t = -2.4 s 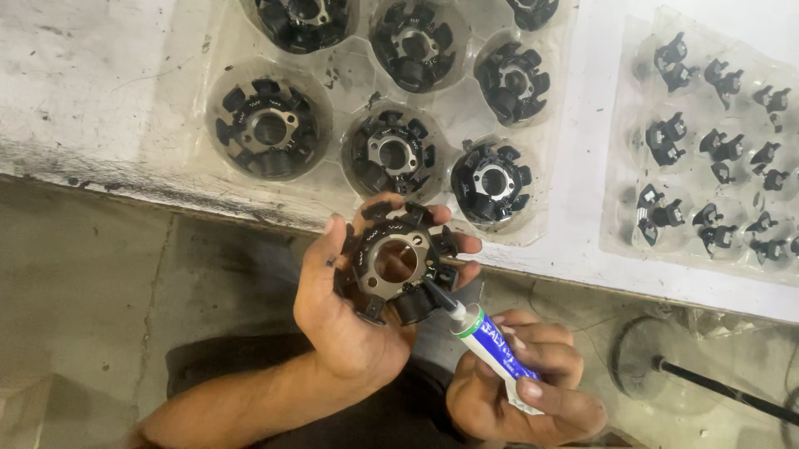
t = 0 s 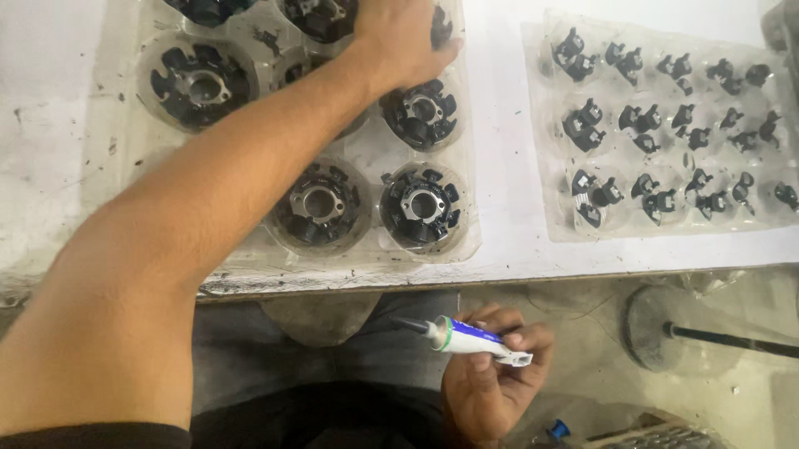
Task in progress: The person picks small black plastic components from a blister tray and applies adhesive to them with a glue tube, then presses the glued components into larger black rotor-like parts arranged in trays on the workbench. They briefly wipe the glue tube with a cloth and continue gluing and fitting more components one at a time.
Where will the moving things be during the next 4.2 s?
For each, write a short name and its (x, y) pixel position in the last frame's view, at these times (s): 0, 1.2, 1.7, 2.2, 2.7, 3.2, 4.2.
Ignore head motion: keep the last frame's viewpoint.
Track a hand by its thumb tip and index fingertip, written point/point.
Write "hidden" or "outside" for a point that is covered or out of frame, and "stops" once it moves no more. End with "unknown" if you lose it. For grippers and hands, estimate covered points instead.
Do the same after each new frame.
blue and white glue tube: (467, 338) (425, 300) (447, 373) (431, 375) (441, 375) (442, 378) (460, 367)
black rotor-like part with metal center: (433, 26) (308, 269) (282, 324) (298, 322) (313, 302) (303, 306) (341, 296)
left hand: (464, 30)/(437, 11) (247, 257)/(334, 209) (254, 353)/(331, 277) (295, 330)/(341, 273) (298, 300)/(342, 266) (241, 273)/(311, 244) (283, 262)/(347, 244)
right hand: (482, 351)/(509, 344) (442, 321)/(464, 296) (448, 375)/(493, 386) (416, 379)/(471, 399) (436, 371)/(486, 397) (437, 377)/(494, 396) (455, 362)/(509, 389)

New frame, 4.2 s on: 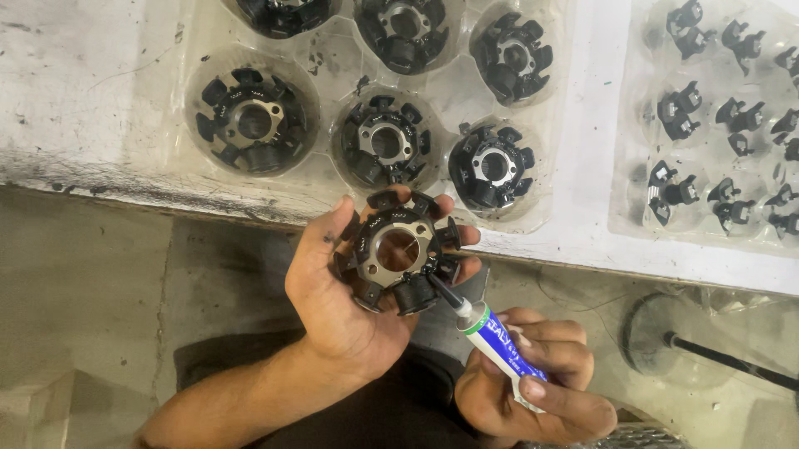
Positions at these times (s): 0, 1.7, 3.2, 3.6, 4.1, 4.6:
blue and white glue tube: (498, 345) (564, 323) (446, 364) (454, 358) (483, 357) (477, 352)
black rotor-like part with metal center: (397, 251) outside outside stops
black rotor-like part with metal center: hidden hidden (322, 311) (340, 279) (359, 275) (362, 268)
left hand: (335, 202)/(407, 196) outside (320, 333)/(353, 270) (327, 298)/(362, 246) (284, 241)/(354, 201) (296, 230)/(368, 208)
right hand: (494, 340)/(549, 378) (568, 337)/(590, 347) (440, 359)/(483, 395) (452, 351)/(492, 386) (472, 351)/(526, 386) (468, 346)/(520, 383)

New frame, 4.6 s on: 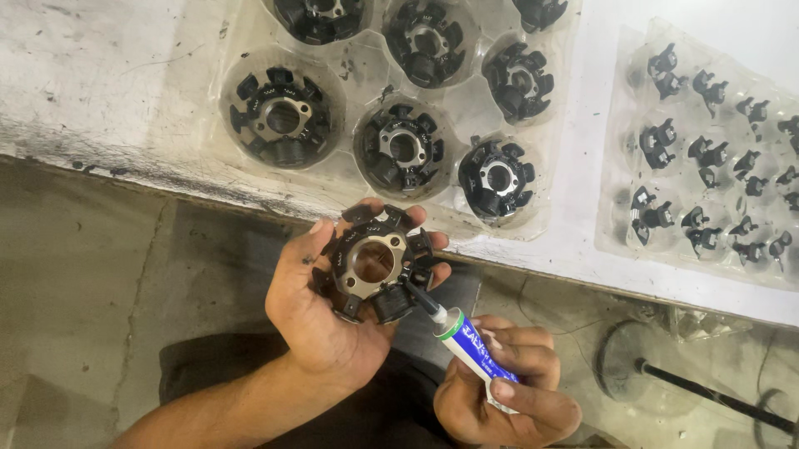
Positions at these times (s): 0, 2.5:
blue and white glue tube: (474, 350) (543, 256)
black rotor-like part with metal center: (375, 262) outside
left hand: (316, 222)/(383, 208) outside
right hand: (465, 345)/(514, 379) (543, 262)/(561, 282)

